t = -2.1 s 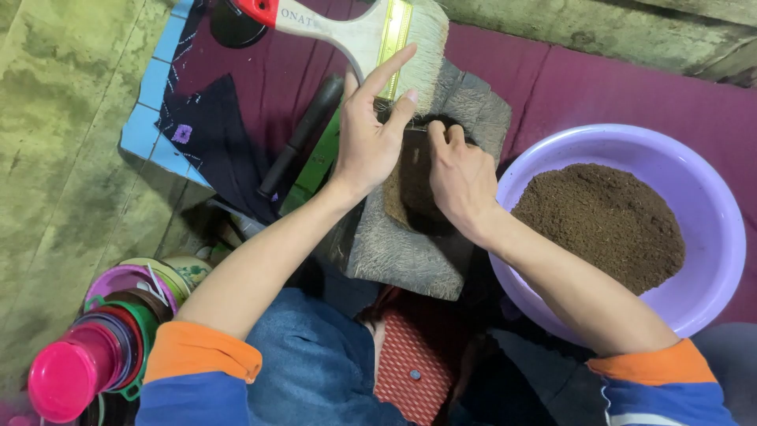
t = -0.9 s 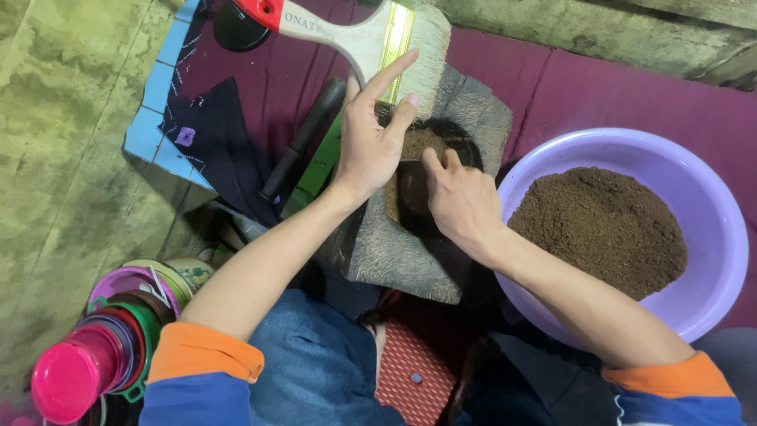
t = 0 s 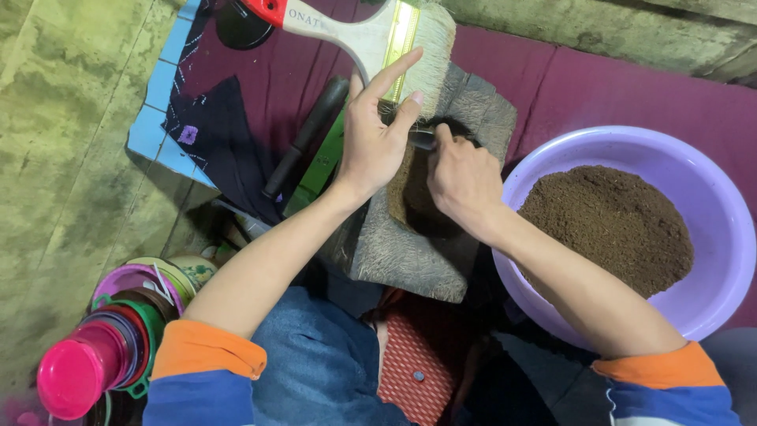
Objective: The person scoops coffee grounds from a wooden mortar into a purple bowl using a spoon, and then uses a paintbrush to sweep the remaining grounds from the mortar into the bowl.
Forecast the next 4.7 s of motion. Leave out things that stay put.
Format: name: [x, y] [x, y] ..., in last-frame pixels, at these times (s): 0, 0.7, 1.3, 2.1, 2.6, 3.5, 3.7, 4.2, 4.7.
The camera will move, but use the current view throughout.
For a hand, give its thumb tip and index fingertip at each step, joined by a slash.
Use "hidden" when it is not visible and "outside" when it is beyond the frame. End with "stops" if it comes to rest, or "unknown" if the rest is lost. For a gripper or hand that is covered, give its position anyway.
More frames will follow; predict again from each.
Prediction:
wide paintbrush with red-tipped handle: [377, 43] [378, 42] [380, 43] [360, 40] [362, 41] [364, 43] [368, 42] stops
metal spoon: [428, 140] [417, 153] [415, 155] [412, 179] [406, 175] [433, 154] [426, 146] [442, 144] [424, 171]
left hand: [420, 96]/[423, 54] [420, 96]/[423, 55] [421, 95]/[424, 57] [411, 88]/[405, 43] [412, 89]/[407, 44] [415, 93]/[410, 47] [414, 93]/[411, 48] [418, 94]/[415, 51] [421, 95]/[419, 52]
right hand: [439, 151]/[443, 147] [421, 162]/[431, 154] [430, 168]/[434, 151] [425, 182]/[433, 185] [415, 173]/[420, 169] [440, 154]/[455, 161] [445, 159]/[444, 142] [448, 145]/[461, 155] [442, 170]/[452, 192]

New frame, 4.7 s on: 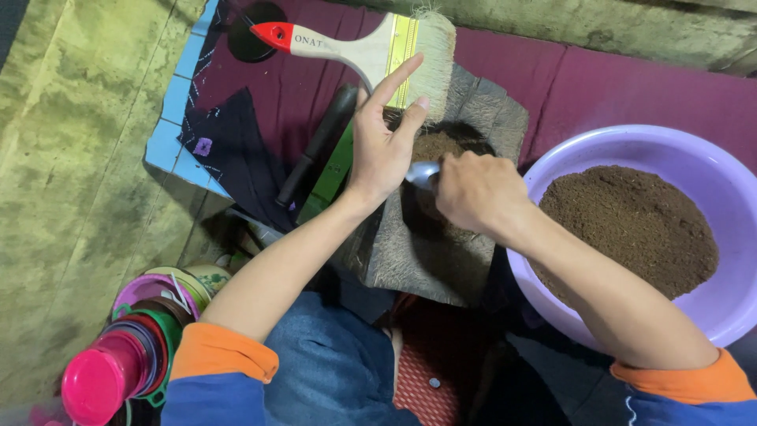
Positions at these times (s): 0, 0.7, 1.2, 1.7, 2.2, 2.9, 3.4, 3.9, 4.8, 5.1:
metal spoon: [431, 175] [441, 175] [429, 157] [433, 149] [432, 183] [438, 158] [419, 207] [415, 189] [459, 214] [426, 185]
right hand: [449, 174]/[459, 195] [448, 177]/[464, 198] [441, 164]/[452, 183] [429, 156]/[456, 180] [432, 180]/[462, 210] [436, 158]/[462, 176] [418, 206]/[451, 218] [406, 189]/[424, 186] [443, 222]/[491, 214] [418, 192]/[446, 190]

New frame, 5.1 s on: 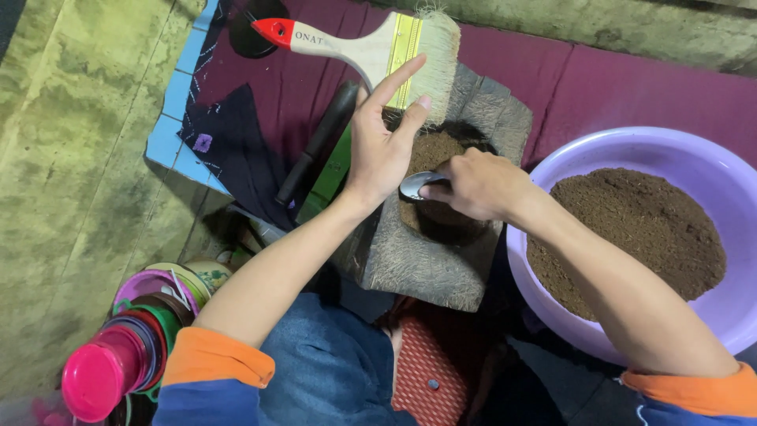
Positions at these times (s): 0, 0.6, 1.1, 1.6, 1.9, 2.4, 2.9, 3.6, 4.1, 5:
metal spoon: [428, 185] [459, 163] [462, 162] [462, 179] [430, 183] [432, 155] [454, 171] [440, 167] [447, 162] [439, 181]
right hand: [420, 192]/[448, 190] [451, 178]/[474, 161] [488, 170]/[478, 165] [481, 190]/[478, 168] [433, 179]/[443, 190] [431, 151]/[456, 166] [456, 173]/[490, 197] [439, 165]/[460, 191] [444, 162]/[471, 186] [443, 182]/[461, 198]

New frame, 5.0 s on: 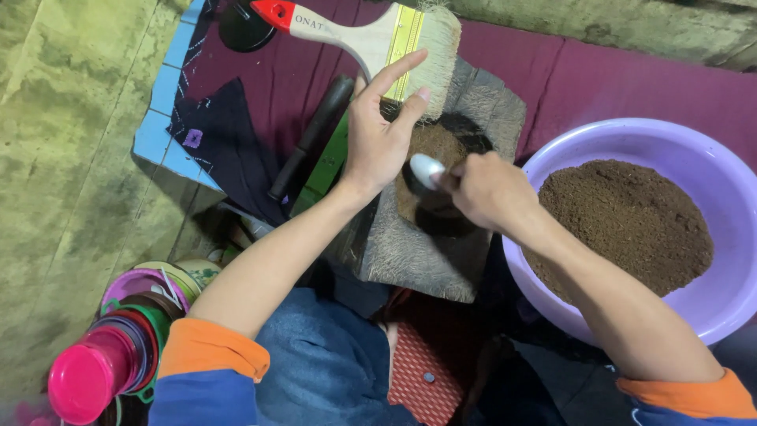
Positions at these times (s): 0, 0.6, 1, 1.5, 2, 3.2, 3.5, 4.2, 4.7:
metal spoon: [433, 174] [424, 196] [414, 180] [436, 158] [412, 193] [447, 205] [447, 156] [450, 174] [424, 194]
right hand: [437, 175]/[455, 191] [426, 194]/[448, 208] [416, 181]/[434, 194] [436, 158]/[462, 178] [403, 194]/[432, 201] [445, 200]/[482, 208] [437, 156]/[482, 181] [441, 175]/[488, 189] [414, 197]/[449, 201]

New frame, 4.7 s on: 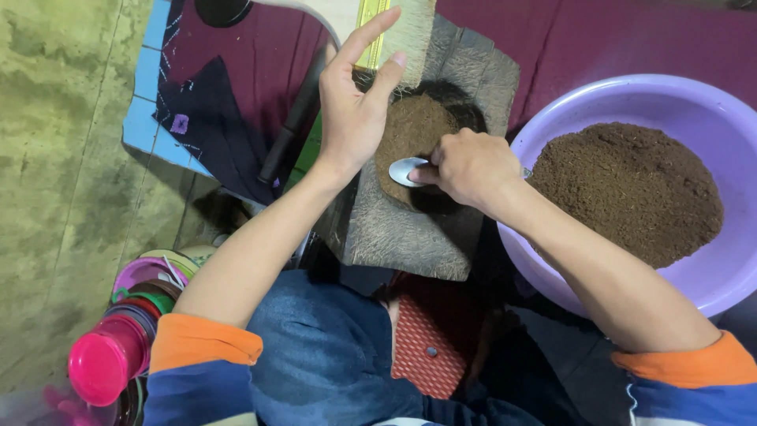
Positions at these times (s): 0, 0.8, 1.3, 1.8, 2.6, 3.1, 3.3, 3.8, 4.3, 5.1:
wide paintbrush with red-tipped handle: [358, 20] [350, 7] [352, 6] [350, 7] [351, 8] [350, 12] [351, 12] [347, 12] [352, 12] [356, 14]
metal spoon: [418, 172] [433, 136] [428, 152] [432, 187] [440, 152] [433, 121] [431, 120] [434, 131] [432, 120] [433, 121]
left hand: [401, 55]/[399, 15] [404, 58]/[403, 17] [406, 62]/[404, 20] [406, 61]/[404, 19] [409, 64]/[409, 23] [407, 65]/[408, 26] [408, 65]/[407, 27] [403, 67]/[402, 26] [427, 77]/[407, 18] [425, 78]/[411, 22]
right hand: [406, 176]/[444, 177] [443, 150]/[429, 120] [440, 171]/[427, 153] [459, 198]/[434, 194] [456, 185]/[443, 146] [439, 155]/[433, 118] [449, 164]/[430, 117] [459, 175]/[436, 123] [450, 143]/[432, 131] [449, 146]/[437, 133]

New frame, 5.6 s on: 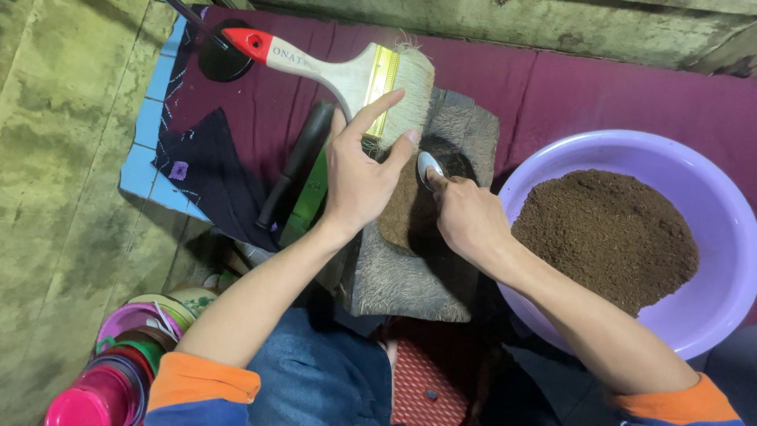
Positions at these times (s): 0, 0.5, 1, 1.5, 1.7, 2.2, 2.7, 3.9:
wide paintbrush with red-tipped handle: [354, 80] [354, 81] [357, 84] [355, 86] [351, 85] [347, 81] [345, 82] [338, 81]
metal spoon: [431, 170] [431, 171] [421, 174] [421, 177] [417, 176] [411, 171] [408, 174] [399, 172]
left hand: [413, 134]/[402, 86] [412, 136]/[402, 89] [415, 138]/[404, 92] [412, 137]/[402, 93] [405, 130]/[398, 92] [369, 105]/[396, 86] [356, 108]/[388, 89] [348, 101]/[382, 87]
right hand: [448, 195]/[434, 183] [450, 197]/[433, 179] [435, 199]/[422, 177] [439, 196]/[420, 179] [440, 198]/[426, 196] [432, 191]/[422, 188] [432, 195]/[426, 199] [427, 191]/[416, 196]

